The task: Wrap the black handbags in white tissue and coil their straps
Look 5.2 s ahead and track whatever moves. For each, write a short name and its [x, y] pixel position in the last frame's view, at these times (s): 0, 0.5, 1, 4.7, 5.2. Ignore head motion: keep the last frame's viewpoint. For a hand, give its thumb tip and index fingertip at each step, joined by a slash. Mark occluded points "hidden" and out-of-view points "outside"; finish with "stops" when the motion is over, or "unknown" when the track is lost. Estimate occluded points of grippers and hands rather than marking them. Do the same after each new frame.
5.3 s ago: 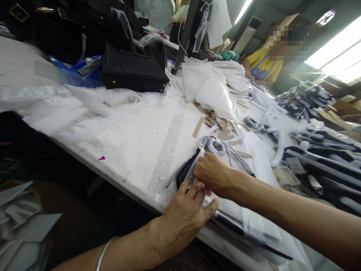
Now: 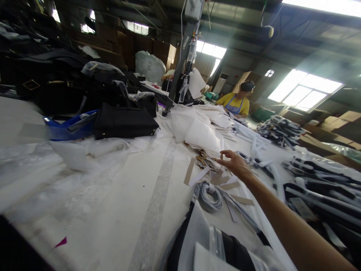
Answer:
right hand: [217, 159]/[219, 154] [262, 153]/[248, 148] unknown

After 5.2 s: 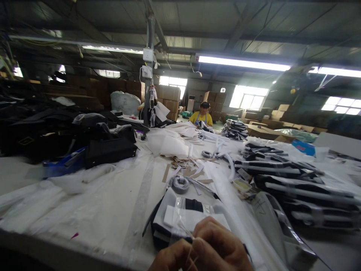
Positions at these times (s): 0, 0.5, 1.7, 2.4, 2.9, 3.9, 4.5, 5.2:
brown and white hang tags on string: [194, 225] [198, 211] [196, 201] [184, 191] [175, 184] hidden [165, 183] [162, 184]

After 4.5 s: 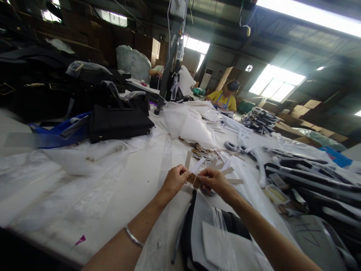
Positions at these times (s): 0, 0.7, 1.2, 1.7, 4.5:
brown and white hang tags on string: [193, 181] [188, 180] [193, 194] [197, 206] hidden
left hand: [189, 171]/[188, 175] [187, 173]/[184, 173] [200, 194]/[194, 190] [202, 188]/[193, 186] unknown
right hand: [198, 177]/[200, 177] [191, 180]/[191, 179] [248, 247]/[245, 256] outside [253, 235]/[249, 234]

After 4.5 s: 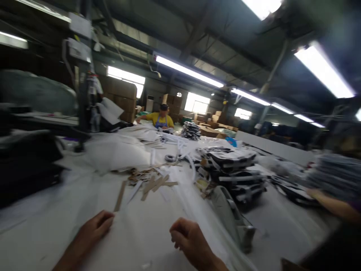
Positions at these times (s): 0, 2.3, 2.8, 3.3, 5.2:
black handbag with gold clasp: [28, 169] [3, 186] outside [56, 170] [150, 262]

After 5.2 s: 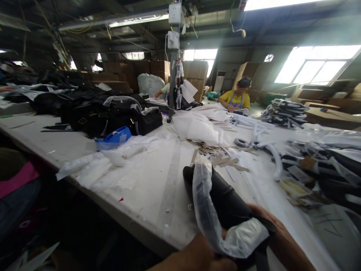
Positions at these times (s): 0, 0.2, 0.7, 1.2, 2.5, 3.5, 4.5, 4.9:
black handbag with gold clasp: [226, 207] [225, 222] [224, 215] [220, 215] [225, 223] [223, 214] [212, 208] [207, 200]
left hand: [237, 268]/[235, 247] [200, 198]/[204, 194] [212, 191]/[215, 174] [224, 182]/[226, 159] [257, 198]/[265, 161] [234, 182]/[236, 179] [202, 181]/[201, 174] [203, 205]/[205, 186]
right hand: [253, 207]/[242, 207] [276, 223]/[257, 206] [240, 228]/[250, 201] [241, 231]/[253, 203] [249, 238]/[252, 233] [245, 209]/[252, 201] [240, 191]/[244, 185] [216, 208]/[212, 188]

